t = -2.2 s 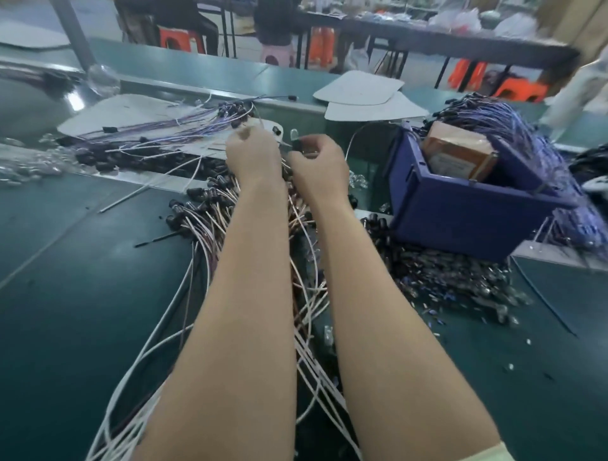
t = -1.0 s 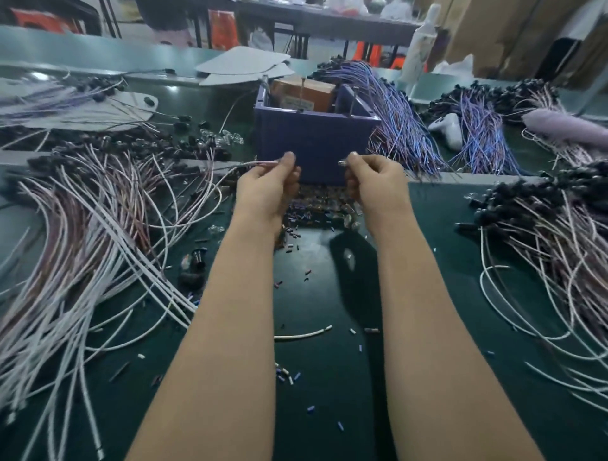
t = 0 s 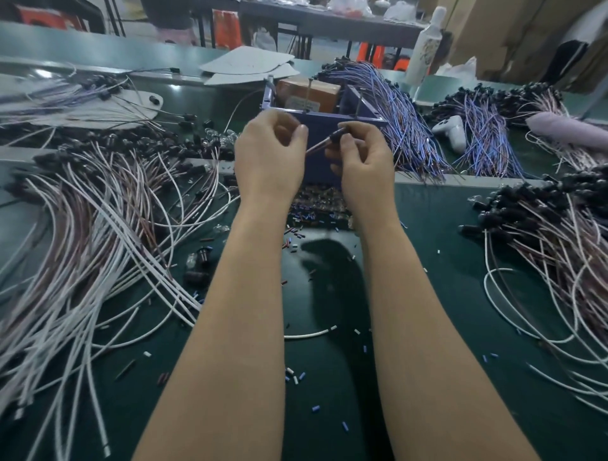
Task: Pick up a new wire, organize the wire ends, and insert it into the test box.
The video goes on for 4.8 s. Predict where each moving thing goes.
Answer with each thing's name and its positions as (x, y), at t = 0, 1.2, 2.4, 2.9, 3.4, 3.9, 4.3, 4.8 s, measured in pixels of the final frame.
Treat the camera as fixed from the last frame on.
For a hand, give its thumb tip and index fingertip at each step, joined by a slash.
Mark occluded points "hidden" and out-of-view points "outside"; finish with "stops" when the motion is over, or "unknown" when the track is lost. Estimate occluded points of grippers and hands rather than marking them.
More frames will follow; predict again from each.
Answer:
white and brown wire with black socket: (334, 137) (331, 130) (332, 139) (320, 145) (321, 144) (335, 144) (332, 151) (262, 79)
left hand: (301, 125)/(298, 130) (315, 148)/(318, 148) (312, 158)/(313, 164) (313, 158)/(322, 135) (323, 153)/(323, 142) (334, 157)/(341, 144) (329, 166)/(339, 153) (266, 86)/(267, 69)
right hand: (343, 140)/(337, 131) (325, 141)/(324, 134) (328, 147)/(328, 143) (330, 154)/(320, 140) (333, 160)/(323, 144) (333, 160)/(323, 160) (332, 168)/(330, 171) (266, 214)/(267, 209)

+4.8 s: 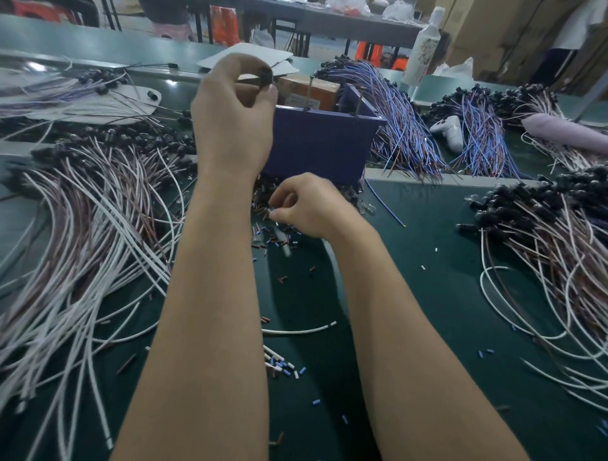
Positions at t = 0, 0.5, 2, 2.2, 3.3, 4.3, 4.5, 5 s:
white and brown wire with black socket: (265, 76) (287, 111) (328, 154) (330, 155) (305, 137) (329, 148) (328, 154) (331, 147)
small clear bulb: hidden (273, 208) (337, 152) (339, 153) (319, 126) (336, 145) stops
left hand: (269, 83)/(271, 66) (291, 121)/(290, 109) (332, 161)/(333, 158) (334, 158)/(334, 157) (304, 147)/(311, 132) (324, 154)/(330, 151) (325, 160)/(328, 158) (326, 151)/(329, 150)
right hand: (266, 211)/(268, 206) (274, 209)/(274, 203) (339, 146)/(334, 142) (341, 150)/(337, 149) (328, 126)/(326, 119) (338, 146)/(335, 138) (333, 156)/(330, 148) (341, 143)/(342, 148)

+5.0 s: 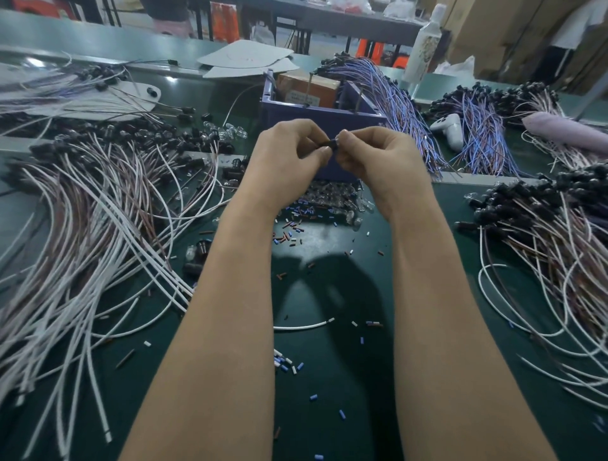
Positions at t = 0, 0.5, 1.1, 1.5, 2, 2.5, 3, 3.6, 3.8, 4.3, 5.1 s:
white and brown wire with black socket: (330, 144) (336, 144) (325, 159) (329, 163) (327, 158) (325, 152) (319, 147) (324, 149) (326, 149) (332, 149) (344, 140)
small clear bulb: (337, 142) (344, 140) (353, 153) (359, 161) (365, 170) hidden hidden hidden hidden hidden hidden
small clear bulb: hidden hidden hidden hidden hidden hidden (344, 163) (333, 145) hidden hidden hidden
left hand: (325, 148)/(327, 148) (326, 140)/(328, 141) (333, 162)/(332, 162) (334, 163)/(332, 167) (327, 179)/(326, 193) (324, 162)/(328, 150) (316, 159)/(323, 144) (322, 158)/(329, 148) (324, 156)/(331, 147) (327, 156)/(336, 147) (344, 147)/(345, 143)
right hand: (339, 140)/(340, 145) (348, 145)/(333, 144) (330, 157)/(330, 158) (333, 156)/(331, 162) (366, 161)/(363, 171) (364, 201)/(354, 196) (346, 152)/(351, 155) (336, 136)/(334, 133) (335, 139)/(332, 136) (340, 138)/(335, 136) (349, 132)/(349, 137)

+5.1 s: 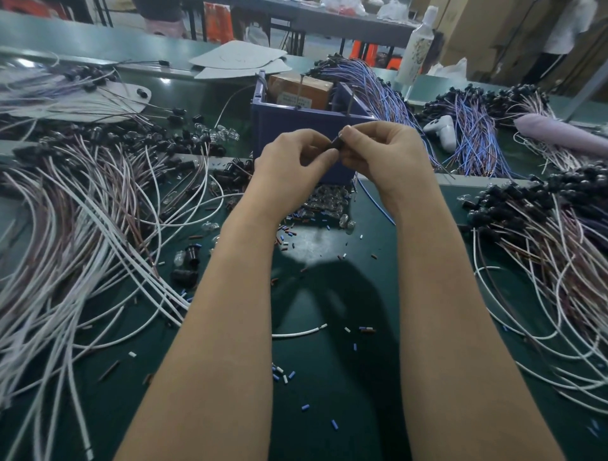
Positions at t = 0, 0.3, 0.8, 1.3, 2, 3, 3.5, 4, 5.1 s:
white and brown wire with black socket: (336, 143) (333, 142) (352, 142) (314, 245) (291, 307) (294, 333) (326, 283) (329, 262) (338, 251)
small clear bulb: hidden hidden hidden (322, 258) (291, 326) (283, 348) (322, 302) (326, 278) (332, 266)
left hand: (336, 150)/(337, 145) (326, 145)/(328, 139) (328, 123)/(333, 175) (283, 111)/(294, 136) (335, 166)/(326, 192) (250, 133)/(270, 137) (278, 160)/(296, 175) (278, 162)/(296, 180) (287, 158)/(302, 169)
right hand: (341, 134)/(341, 139) (339, 134)/(340, 140) (360, 131)/(361, 138) (317, 190)/(309, 205) (367, 150)/(359, 164) (313, 205)/(311, 224) (339, 178)/(333, 178) (357, 151)/(363, 144) (361, 144)/(357, 137)

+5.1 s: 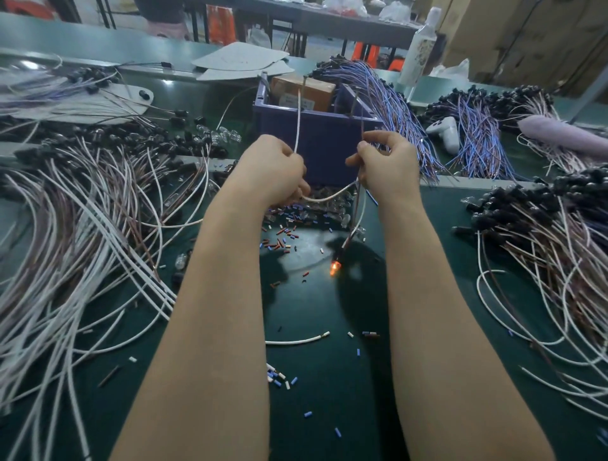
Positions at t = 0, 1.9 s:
white and brown wire with black socket: (340, 254) outside
left hand: (289, 160)/(304, 171) outside
right hand: (364, 146)/(360, 139) outside

